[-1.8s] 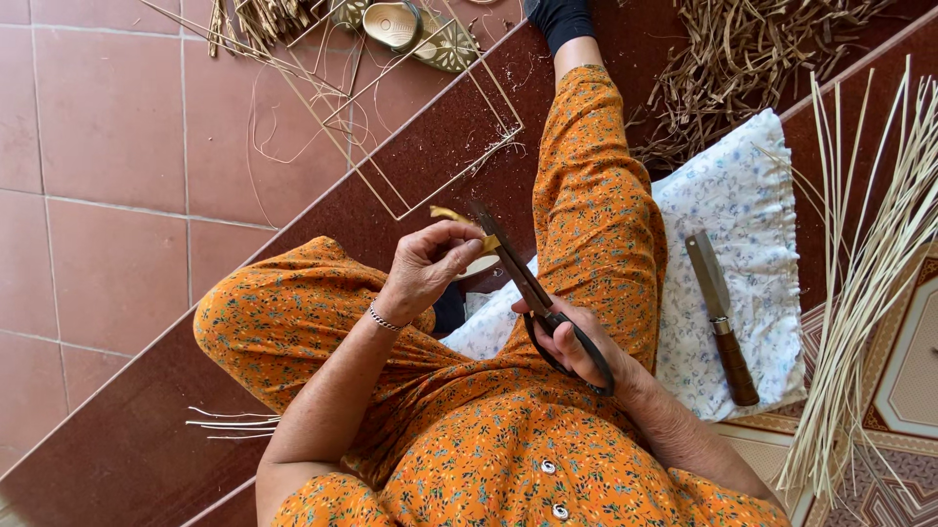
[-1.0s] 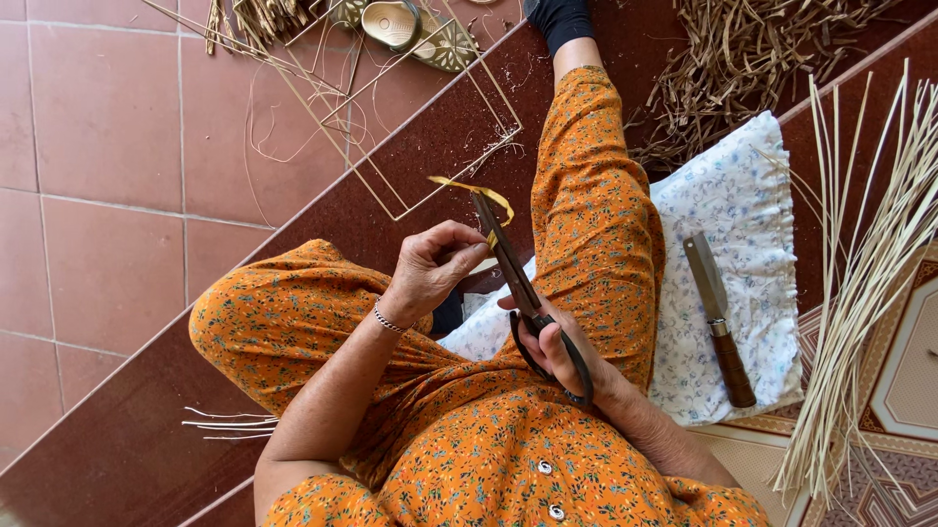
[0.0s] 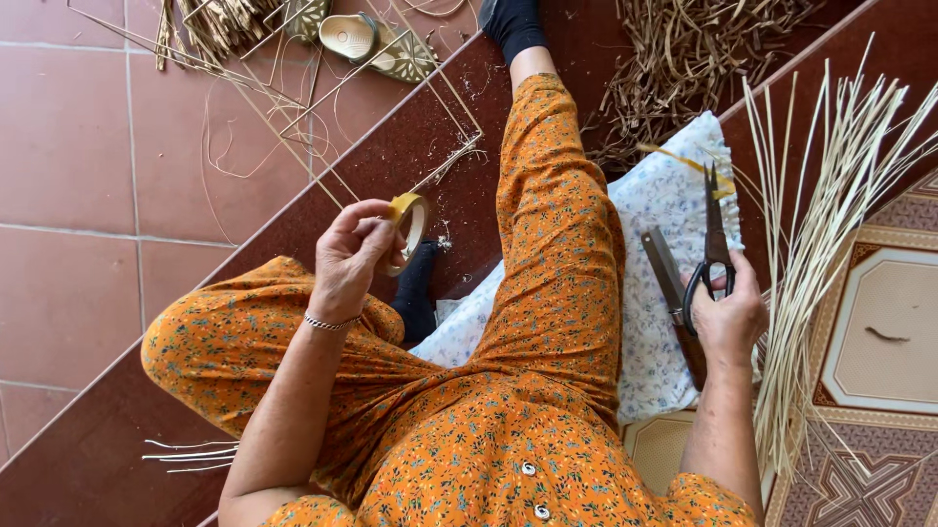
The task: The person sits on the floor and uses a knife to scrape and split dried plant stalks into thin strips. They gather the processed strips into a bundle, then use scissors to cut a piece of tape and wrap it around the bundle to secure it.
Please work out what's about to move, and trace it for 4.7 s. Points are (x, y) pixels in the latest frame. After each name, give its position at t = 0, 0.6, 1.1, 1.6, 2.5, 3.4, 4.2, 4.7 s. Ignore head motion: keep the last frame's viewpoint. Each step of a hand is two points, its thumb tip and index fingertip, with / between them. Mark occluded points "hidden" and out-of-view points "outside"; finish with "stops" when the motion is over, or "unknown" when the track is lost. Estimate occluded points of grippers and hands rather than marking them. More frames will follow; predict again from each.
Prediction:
black-handled scissors: (715, 252) (693, 263) stops
roll of yellow tape: (406, 231) (376, 254) (366, 275) (296, 292) (314, 312) (185, 339) (153, 408) (195, 387)
rectangular wire basket frame: (359, 100) (359, 100) (359, 100) (352, 84) (291, 159) (263, 193) (247, 187) (258, 191)
left hand: (389, 225)/(394, 209) (366, 257)/(362, 233) (369, 291)/(351, 263) (293, 306)/(271, 286) (295, 316)/(285, 304) (136, 361)/(139, 352) (96, 422)/(95, 419) (137, 397)/(140, 389)
right hand: (689, 277)/(731, 253) (597, 253)/(599, 242) (416, 256)/(410, 235) (372, 202)/(376, 186) (453, 142)/(443, 147) (412, 171)/(401, 175) (404, 169)/(389, 174) (411, 201)/(397, 205)

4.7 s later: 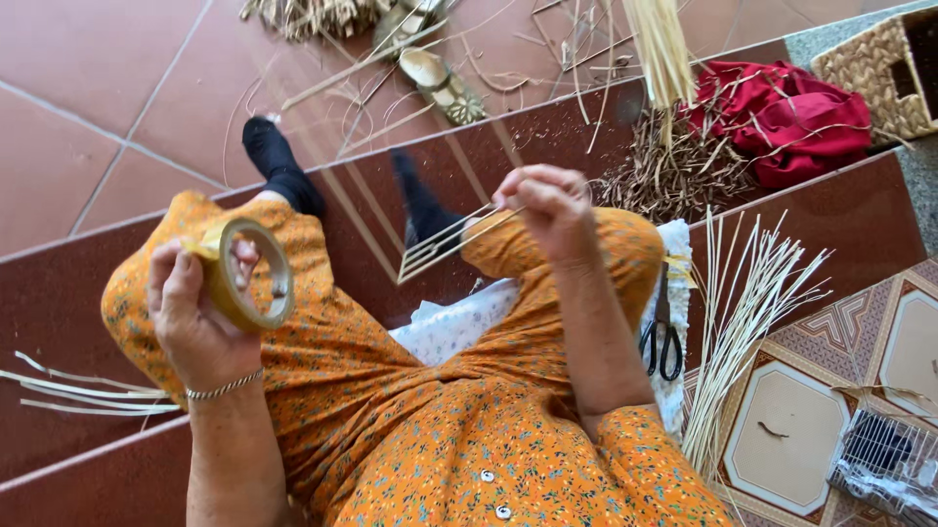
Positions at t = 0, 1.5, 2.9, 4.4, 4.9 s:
roll of yellow tape: (246, 274) (422, 243) (485, 221) (309, 279) (281, 283)
rectangular wire basket frame: (403, 132) (392, 167) (405, 143) (418, 181) (416, 170)
left hand: (185, 259)/(193, 252) (400, 224)/(399, 216) (479, 236)/(480, 224) (321, 274)/(329, 275) (315, 273)/(286, 283)
right hand: (528, 185)/(510, 186) (497, 115)/(493, 101) (519, 203)/(524, 211) (553, 188)/(556, 190) (551, 186)/(555, 187)

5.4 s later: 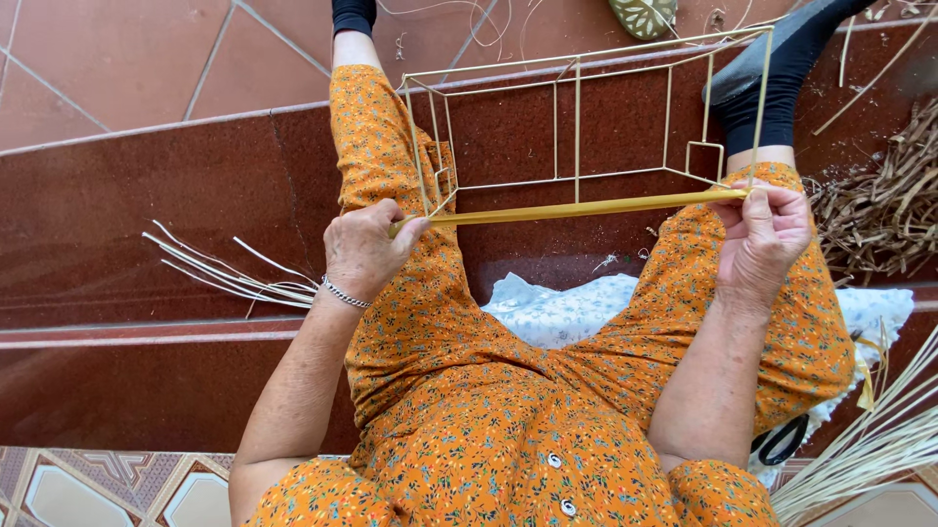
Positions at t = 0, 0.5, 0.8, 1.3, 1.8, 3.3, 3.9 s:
roll of yellow tape: (396, 228) (379, 219) (393, 238) (426, 236) hidden hidden hidden
rectangular wire basket frame: (580, 135) (583, 140) (567, 122) (578, 101) (583, 105) (585, 75) (595, 76)
left hand: (426, 225)/(401, 221) (460, 227)/(448, 224) (474, 229)/(460, 237) (500, 240)/(496, 238) (510, 239)/(503, 235) (533, 201)/(524, 200) (534, 194)/(520, 197)
right hand: (755, 186)/(764, 185) (759, 185)/(772, 182) (774, 151)/(770, 148) (718, 93)/(707, 100) (709, 113)/(698, 108) (614, 142)/(609, 130) (576, 159)/(568, 172)

